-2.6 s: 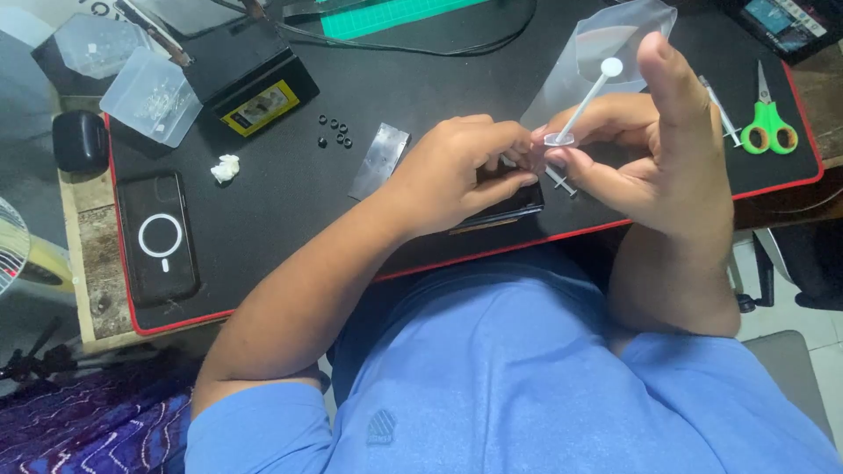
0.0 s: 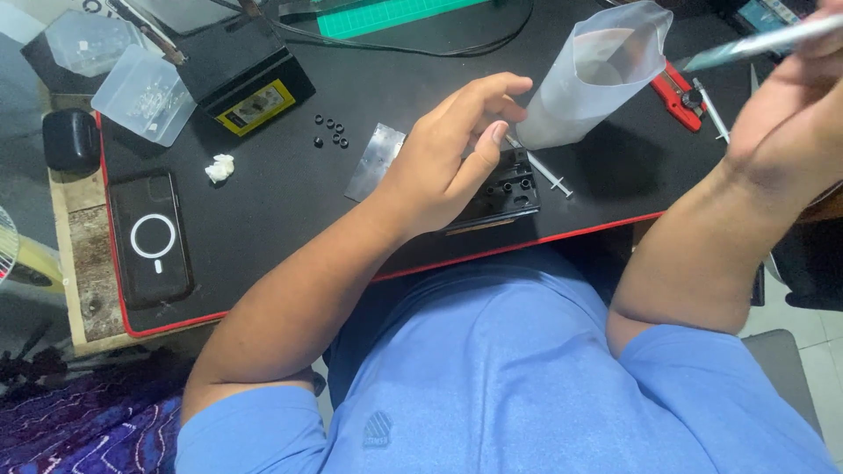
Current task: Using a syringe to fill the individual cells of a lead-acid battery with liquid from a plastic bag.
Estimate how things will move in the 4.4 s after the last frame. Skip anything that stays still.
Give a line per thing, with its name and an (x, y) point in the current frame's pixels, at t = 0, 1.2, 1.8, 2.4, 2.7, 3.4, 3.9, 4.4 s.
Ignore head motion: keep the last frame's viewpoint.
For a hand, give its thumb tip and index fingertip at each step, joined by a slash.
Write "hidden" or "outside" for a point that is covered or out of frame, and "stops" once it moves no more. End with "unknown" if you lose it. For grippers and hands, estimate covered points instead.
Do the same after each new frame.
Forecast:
clear syringe with white plunger and teal needle hub: (764, 42) (543, 153) (543, 154) (546, 155) (546, 153) (551, 143) (561, 134) (562, 133)
left hand: (496, 128)/(523, 88) (504, 164)/(532, 153) (530, 174)/(536, 158) (527, 174)/(535, 166) stops
right hand: (839, 42)/(819, 29) (546, 146)/(560, 124) (547, 150)/(560, 128) (548, 149)/(563, 131) (549, 133)/(567, 134) (557, 119)/(589, 110) (590, 78)/(652, 63) (607, 64)/(661, 47)

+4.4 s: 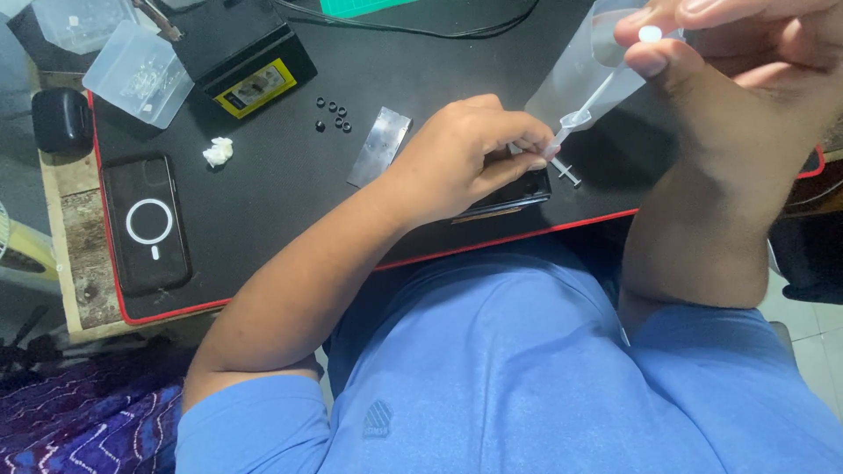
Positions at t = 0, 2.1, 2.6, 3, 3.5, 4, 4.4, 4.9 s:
clear syringe with white plunger and teal needle hub: (578, 117) hidden hidden hidden (604, 134) (605, 126) (567, 140) (559, 143)
left hand: (537, 157)/(547, 154) (493, 136)/(535, 71) (486, 142)/(536, 77) (486, 139)/(539, 91) (494, 133)/(536, 122) (487, 125)/(535, 114) (539, 157)/(567, 131) (542, 162)/(551, 156)

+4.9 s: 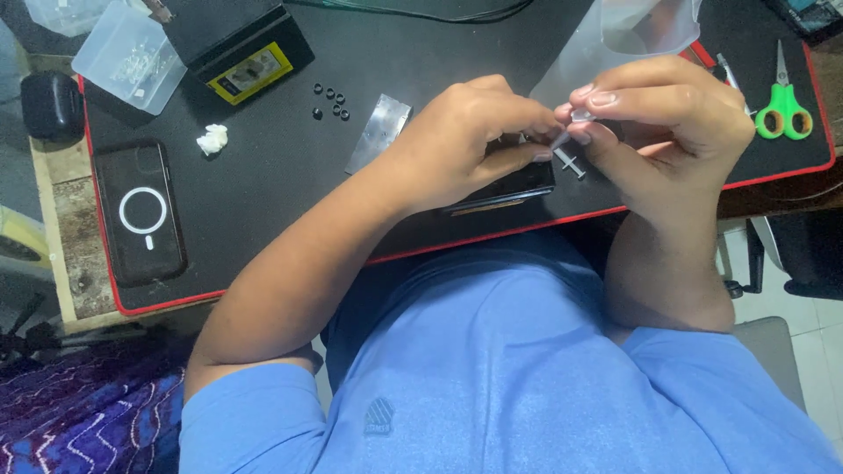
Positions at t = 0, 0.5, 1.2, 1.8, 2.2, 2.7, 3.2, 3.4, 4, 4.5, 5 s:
clear syringe with white plunger and teal needle hub: (566, 134) (566, 133) (568, 130) (577, 118) (586, 111) (591, 107) (597, 108) (594, 115) stops
left hand: (548, 154)/(557, 147) (545, 148)/(562, 137) (549, 149)/(558, 145) (548, 148)/(560, 146) (549, 147)/(559, 147) (547, 149)/(559, 147) (549, 150)/(557, 148) (550, 153)/(555, 151) (551, 155)/(555, 149) (547, 150)/(553, 149) (553, 154)/(571, 126)
right hand: (570, 114)/(590, 108) (577, 109)/(592, 109) (581, 105)/(597, 107) (594, 92)/(664, 49) (615, 68)/(704, 27) (659, 37)/(690, 35) (676, 45)/(726, 20) (657, 54)/(709, 36) (623, 69)/(686, 48) (637, 54)/(687, 39) (573, 133)/(681, 41)

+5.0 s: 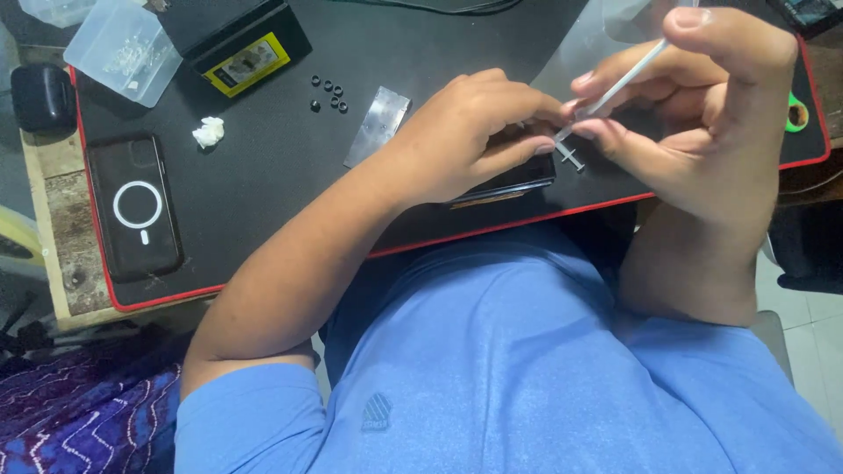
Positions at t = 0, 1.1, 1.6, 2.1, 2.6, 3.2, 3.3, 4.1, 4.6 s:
clear syringe with white plunger and teal needle hub: (591, 109) (567, 127) (567, 125) (577, 116) (584, 113) (586, 110) (587, 109) stops
left hand: (552, 147)/(570, 118) (549, 139)/(570, 129) (549, 145)/(563, 141) stops
right hand: (573, 125)/(682, 30) (568, 106)/(588, 101) (577, 92)/(596, 100) (580, 81)/(629, 68) (594, 83)/(659, 52) (617, 72)/(682, 42) (621, 70)/(683, 36) (649, 28)/(727, 11) (650, 32)/(720, 12)

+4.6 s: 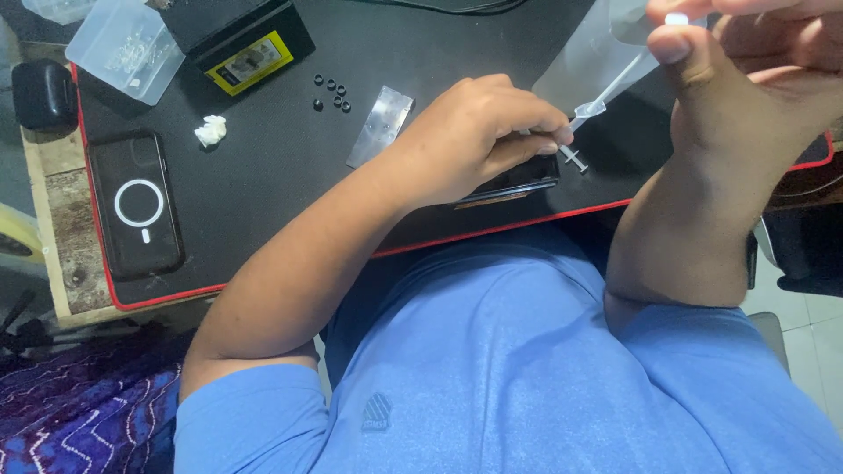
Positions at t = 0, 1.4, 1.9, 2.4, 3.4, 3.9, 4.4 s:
clear syringe with white plunger and teal needle hub: (597, 103) (596, 103) (595, 104) (597, 104) (598, 106) (676, 86) outside
left hand: (551, 144)/(563, 142) (549, 144)/(562, 143) (549, 143)/(562, 144) (549, 144)/(560, 143) (550, 120)/(569, 114) (508, 107)/(568, 69) (490, 114)/(550, 77)
right hand: (658, 31)/(729, 11) (663, 33)/(718, 29) (664, 33)/(721, 27) (665, 31)/(740, 13) (580, 122)/outside (670, 69)/(700, 66) outside

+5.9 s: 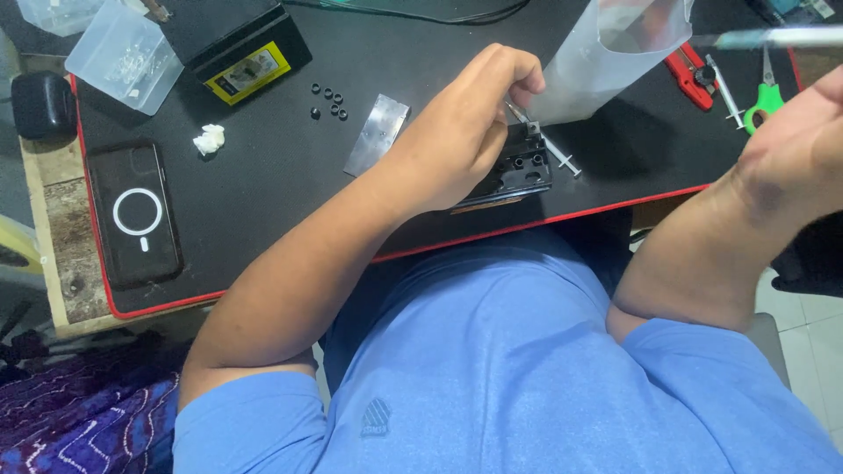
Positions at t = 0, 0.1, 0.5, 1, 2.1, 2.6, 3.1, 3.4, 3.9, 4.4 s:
clear syringe with white plunger and teal needle hub: (732, 86) (731, 92) (618, 120) (571, 134) (560, 135) (562, 134) (563, 132) (565, 131) (574, 122) (580, 117)
left hand: (475, 126)/(535, 94) (475, 125)/(534, 93) (475, 125)/(536, 93) (477, 131)/(535, 101) (517, 142)/(555, 129) (544, 154)/(567, 113) (542, 157)/(572, 105) (542, 158)/(569, 111) (542, 158)/(558, 120) (539, 156)/(550, 130)

